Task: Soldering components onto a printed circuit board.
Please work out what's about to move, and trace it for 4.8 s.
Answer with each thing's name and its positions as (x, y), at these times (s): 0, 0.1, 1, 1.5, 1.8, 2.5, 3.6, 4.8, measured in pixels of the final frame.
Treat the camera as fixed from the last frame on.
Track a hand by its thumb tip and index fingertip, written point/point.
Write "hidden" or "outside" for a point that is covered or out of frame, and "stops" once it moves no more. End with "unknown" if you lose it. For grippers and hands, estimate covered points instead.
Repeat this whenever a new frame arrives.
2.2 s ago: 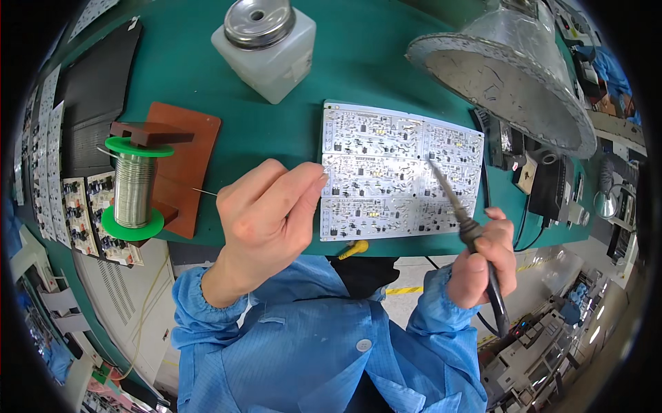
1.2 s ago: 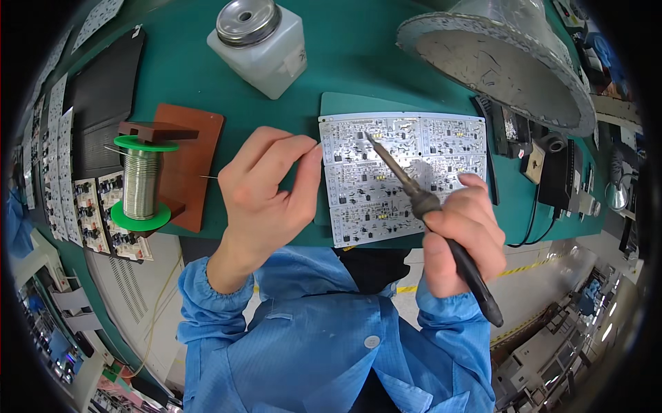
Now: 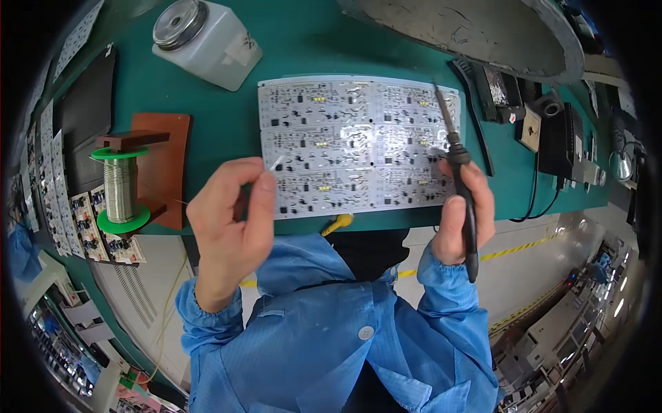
soldering iron: (458, 160) (468, 167) (436, 233) (434, 235) (446, 229) (462, 214) (493, 179) (506, 153)
solder wire: (186, 203) (256, 159) (248, 189) (253, 191) (256, 185) (234, 163) (235, 123) (187, 139)
left hand: (266, 180)/(262, 177) (249, 172)/(247, 171) (349, 201)/(359, 196) (349, 198)/(365, 189) (356, 194)/(368, 187) (345, 175)/(363, 168) (349, 113)/(357, 108) (289, 72)/(300, 63)
right hand: (450, 201)/(461, 167) (457, 208)/(471, 171) (439, 255)/(442, 244) (438, 253)/(441, 246) (449, 248)/(450, 237) (467, 242)/(468, 225) (498, 208)/(499, 185) (497, 155)/(507, 142)

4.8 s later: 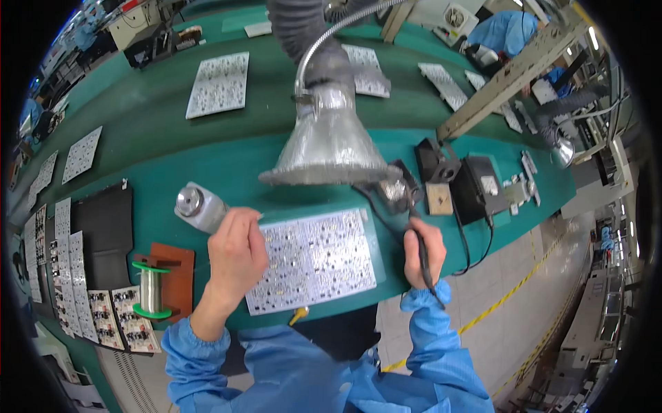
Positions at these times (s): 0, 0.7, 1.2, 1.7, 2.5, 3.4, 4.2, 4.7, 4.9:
soldering iron: (417, 229) (419, 235) (429, 224) (409, 239) (425, 245) (416, 248) (411, 248) stops
solder wire: (201, 264) (201, 265) (220, 255) hidden hidden (225, 300) stops
white circuit board panel: (309, 259) (309, 259) (309, 259) (311, 257) (330, 298) (107, 125) (118, 136) stops
white circuit board panel: (218, 85) (218, 85) (218, 85) (218, 85) (218, 85) (218, 85) (203, 78) (208, 76) (202, 75)
left hand: (251, 224)/(256, 218) (253, 226)/(256, 220) (220, 267)/(223, 259) (253, 286)/(236, 269) (259, 294)/(247, 269) (82, 124)/(68, 126) (228, 103)/(180, 101) (224, 108)/(181, 97) (202, 98)/(164, 91)
right hand: (410, 235)/(415, 221) (408, 236)/(416, 219) (420, 234)/(428, 216) (374, 269)/(410, 241) (396, 275)/(429, 248) (397, 287)/(418, 251) (390, 288)/(414, 255) (387, 285)/(408, 252) (388, 283)/(408, 250)

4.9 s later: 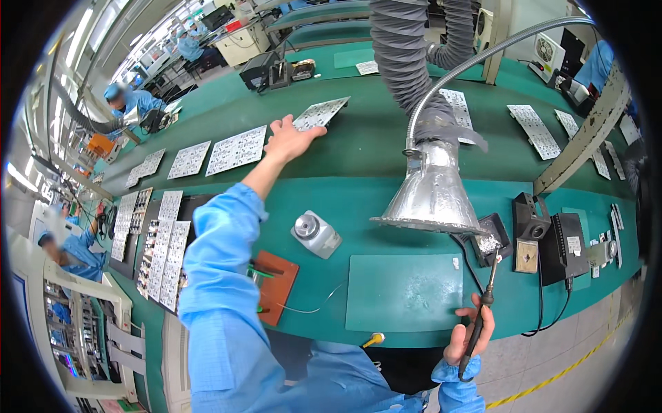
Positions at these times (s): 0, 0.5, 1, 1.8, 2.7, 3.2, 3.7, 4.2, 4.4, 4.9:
soldering iron: (486, 299) (489, 299) (470, 308) (440, 310) (412, 342) (393, 343) (400, 335) (386, 314) (393, 316) (388, 320)
solder wire: (316, 311) (316, 311) (316, 311) (281, 307) (308, 317) (298, 319) (295, 315) (297, 307) stops
white circuit board panel: (321, 114) (307, 326) (408, 302) (397, 292) stops
left hand: (320, 132)/(283, 119) (214, 394)/(261, 293) (374, 346)/(388, 289) (326, 313)/(324, 315) (366, 328)/(362, 327) (350, 328)/(344, 327) (346, 320)/(341, 319) (351, 304)/(345, 303) stops
right hand: (458, 330)/(485, 303) (464, 329)/(491, 301) (433, 344)/(463, 314) (419, 341)/(431, 320) (411, 356)/(410, 350) (394, 359)/(390, 352) (398, 351)/(397, 345) (381, 328)/(393, 324) (391, 332)/(391, 324) (389, 334)/(390, 328)

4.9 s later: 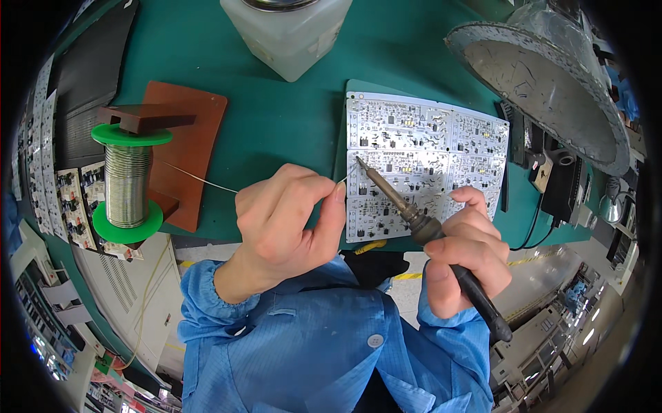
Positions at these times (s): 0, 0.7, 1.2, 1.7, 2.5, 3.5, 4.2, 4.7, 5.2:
soldering iron: (426, 230) (493, 231) (528, 192) (481, 220) (432, 175) (520, 187) (505, 227) (478, 262) (474, 257)
solder wire: (224, 189) (223, 188) (223, 185) (219, 148) (222, 148) (239, 181) (302, 214) (317, 211) (321, 200)
white circuit board panel: (431, 166) (431, 166) (431, 166) (431, 166) (433, 167) (409, 159) (432, 172) stops
left hand: (333, 185)/(328, 187) (330, 183)/(325, 189) (322, 178)/(315, 179) (329, 130)/(323, 129) (334, 128)/(330, 129) (336, 177)/(337, 174) (386, 238)/(396, 239) (401, 226)/(413, 229) (406, 214)/(417, 213)
right hand: (428, 259)/(430, 247) (496, 267)/(498, 244) (524, 209)/(532, 191) (478, 258)/(479, 236) (429, 206)/(437, 187) (501, 200)/(518, 187) (489, 267)/(507, 232) (480, 282)/(481, 270) (474, 277)/(478, 266)

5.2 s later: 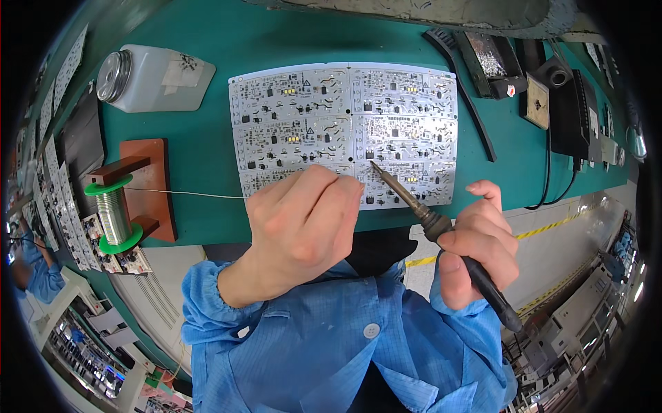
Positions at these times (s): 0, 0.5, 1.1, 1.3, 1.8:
soldering iron: (437, 227) (457, 213) (458, 204) (482, 201) (509, 123)
solder wire: (230, 197) (231, 186) (234, 182) (229, 185) (218, 179)
left hand: (345, 191)/(347, 187) (347, 182)/(354, 175) (352, 177)/(361, 171) (354, 178)/(354, 174) (341, 164)/(344, 158)
right hand: (441, 252)/(446, 238) (469, 241)/(470, 221) (472, 226)/(469, 210) (500, 229)/(493, 207) (493, 142)/(507, 120)

